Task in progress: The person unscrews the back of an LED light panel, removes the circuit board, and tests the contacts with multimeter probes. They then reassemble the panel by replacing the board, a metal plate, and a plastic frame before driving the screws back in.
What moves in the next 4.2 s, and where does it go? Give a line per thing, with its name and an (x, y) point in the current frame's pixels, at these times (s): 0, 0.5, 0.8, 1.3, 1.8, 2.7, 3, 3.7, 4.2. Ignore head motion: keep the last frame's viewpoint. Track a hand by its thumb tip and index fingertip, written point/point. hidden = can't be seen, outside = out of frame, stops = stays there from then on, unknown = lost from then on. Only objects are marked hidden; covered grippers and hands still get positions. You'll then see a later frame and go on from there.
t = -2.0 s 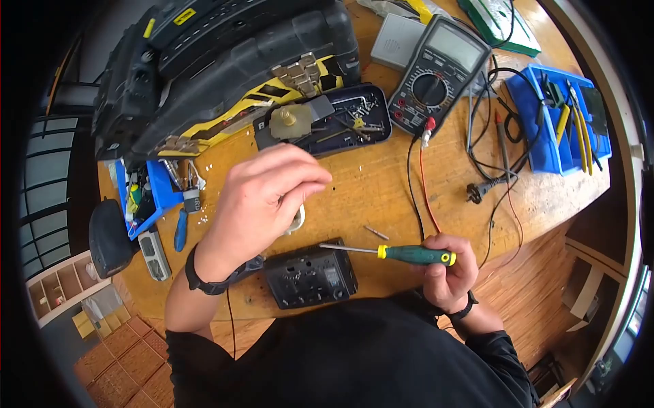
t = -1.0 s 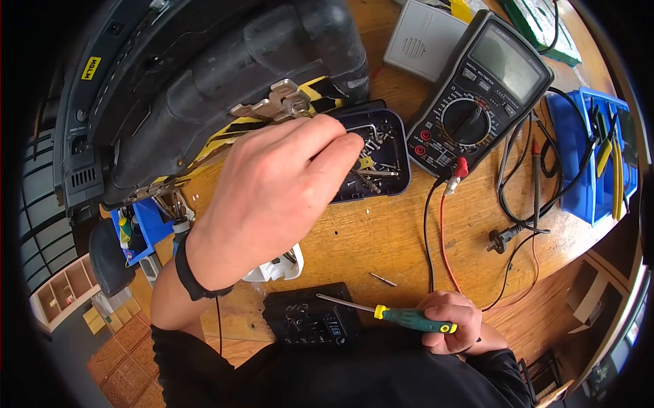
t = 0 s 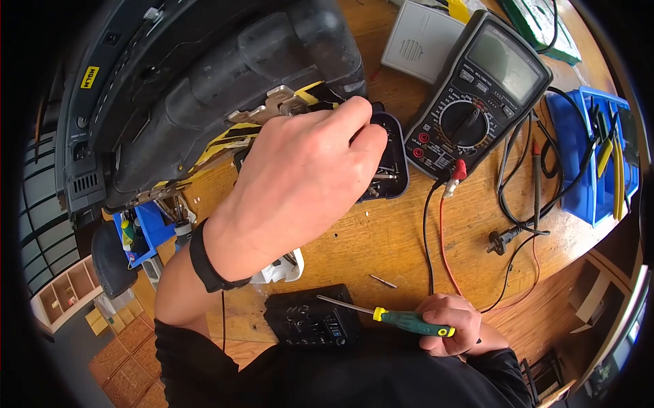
green and yellow screwdriver: (390, 317) (389, 317) (392, 316) (452, 291) (446, 285) (447, 284) (447, 283) (439, 280) (427, 277)
tiny screw: hidden hidden hidden (348, 244) (358, 261) (359, 260) (356, 257) (350, 252) (335, 254)
left hand: (357, 152)/(364, 139) (361, 160)/(373, 148) (366, 174)/(370, 162) (334, 244)/(341, 240) (345, 261)/(349, 254) (347, 261)/(352, 254) unknown
right hand: (409, 349)/(426, 315) (407, 349)/(426, 316) (411, 347)/(427, 316) (481, 324)/(488, 287) (474, 315)/(480, 283) (474, 316)/(481, 281) (474, 315)/(481, 281) (456, 307)/(474, 289) (442, 291)/(456, 297)

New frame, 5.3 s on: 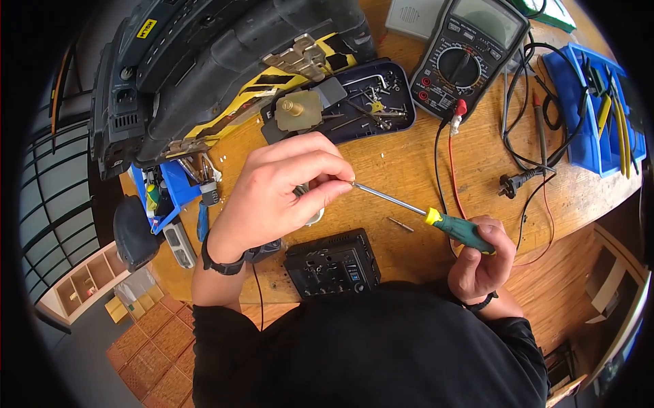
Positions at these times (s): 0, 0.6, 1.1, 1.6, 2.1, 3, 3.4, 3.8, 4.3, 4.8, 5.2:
green and yellow screwdriver: (439, 220) (418, 265) (388, 280) (373, 273) (363, 271) (339, 294) (332, 303) (328, 301) (324, 314) (316, 288) (315, 294)
tiny screw: (353, 184) (359, 236) (360, 244) (358, 241) (358, 239) hidden hidden hidden hidden hidden hidden
left hand: (340, 186)/(344, 177) (350, 233)/(351, 226) (353, 242)/(358, 237) (351, 240)/(357, 235) (352, 240)/(360, 233) (348, 243)/(354, 236) (347, 243)/(347, 232) (341, 259)/(334, 246) (353, 257)/(336, 243) (353, 250)/(335, 234) (359, 257)/(349, 244)
right hand: (459, 248)/(480, 228) (440, 288)/(465, 271) (412, 287)/(416, 265) (393, 277)/(399, 255) (382, 272)/(383, 255) (358, 305)/(335, 291) (352, 311)/(326, 297) (322, 309)/(330, 296) (320, 328)/(324, 304) (312, 295)/(318, 275) (320, 297)/(333, 275)

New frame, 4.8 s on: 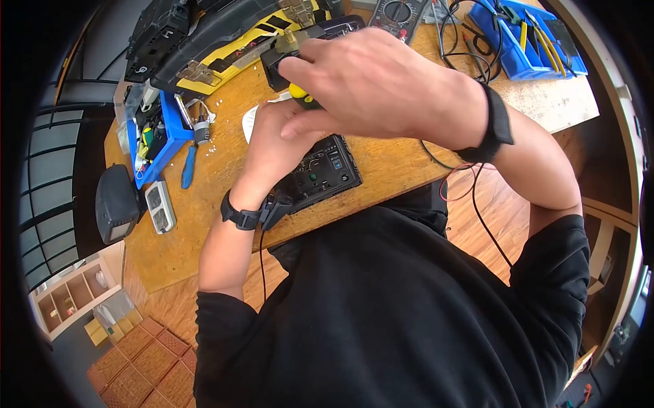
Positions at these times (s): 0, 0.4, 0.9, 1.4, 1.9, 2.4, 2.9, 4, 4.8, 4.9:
green and yellow screwdriver: (306, 101) (304, 108) (302, 118) (322, 116) (329, 126) (336, 137) (344, 149) hidden hidden hidden
left hand: (334, 127)/(318, 118) (339, 127)/(330, 118) (330, 131)/(315, 124) (347, 152)/(336, 132) (337, 201)/(336, 142) stops
right hand: (301, 116)/(309, 79) (308, 114)/(321, 78) (310, 127)/(318, 99) (313, 135)/(335, 104) (348, 149)/(340, 120) (350, 130)/(339, 114) (347, 150)/(348, 122) (342, 137)/(342, 122) (324, 149)/(333, 123) (327, 154)/(333, 128)

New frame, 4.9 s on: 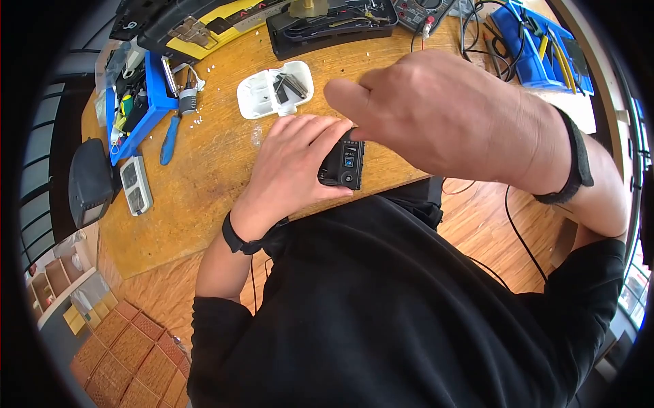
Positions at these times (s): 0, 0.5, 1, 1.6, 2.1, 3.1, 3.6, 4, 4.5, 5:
green and yellow screwdriver: hidden hidden hidden hidden (407, 70) (382, 104) (383, 95) stops
black LED light panel: (323, 159) (323, 159) (324, 158) (323, 159) (315, 154) (224, 153) (197, 156) (306, 176) (290, 157) (300, 187)
left hand: (341, 187)/(348, 124) (342, 187)/(348, 124) (342, 188)/(346, 128) (342, 187)/(345, 127) (315, 184)/(333, 117) (219, 168)/(229, 104) (146, 172)/(208, 106) (322, 223)/(290, 127) (295, 196)/(271, 123) (292, 223)/(273, 150)
right hand: (356, 137)/(374, 108) (367, 140)/(374, 107) (382, 130)/(384, 115) (367, 149)/(370, 112) (415, 81)/(419, 60) (396, 120)/(391, 90) (394, 121)/(391, 83) (392, 126)/(394, 84) (389, 127)/(392, 88) (359, 182)/(332, 136)

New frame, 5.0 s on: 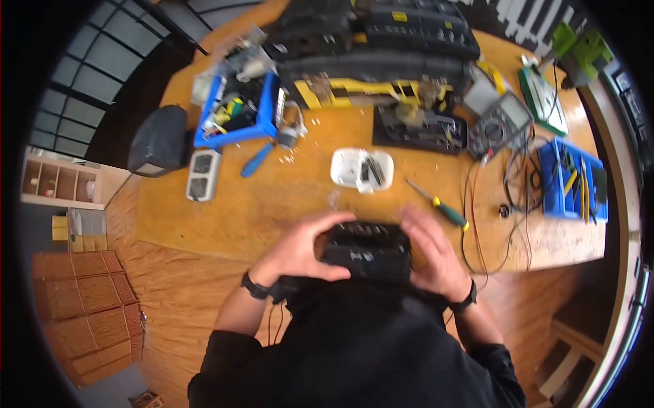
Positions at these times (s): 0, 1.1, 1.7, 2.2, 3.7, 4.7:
black LED light panel: (366, 252) (233, 114) (238, 78) stops
small dark gray battery pack: hidden hidden hidden hidden (198, 117) (435, 216)
left hand: (346, 274)/(352, 217) (207, 129)/(218, 128) (223, 89)/(220, 97) (218, 90)/(214, 95) (192, 124)/(185, 118) (426, 220)/(424, 207)
right hand: (401, 263)/(401, 226) (400, 252)/(411, 224) (408, 249)/(415, 231) (410, 250)/(415, 236) (403, 247)/(412, 237) (450, 226)/(457, 202)

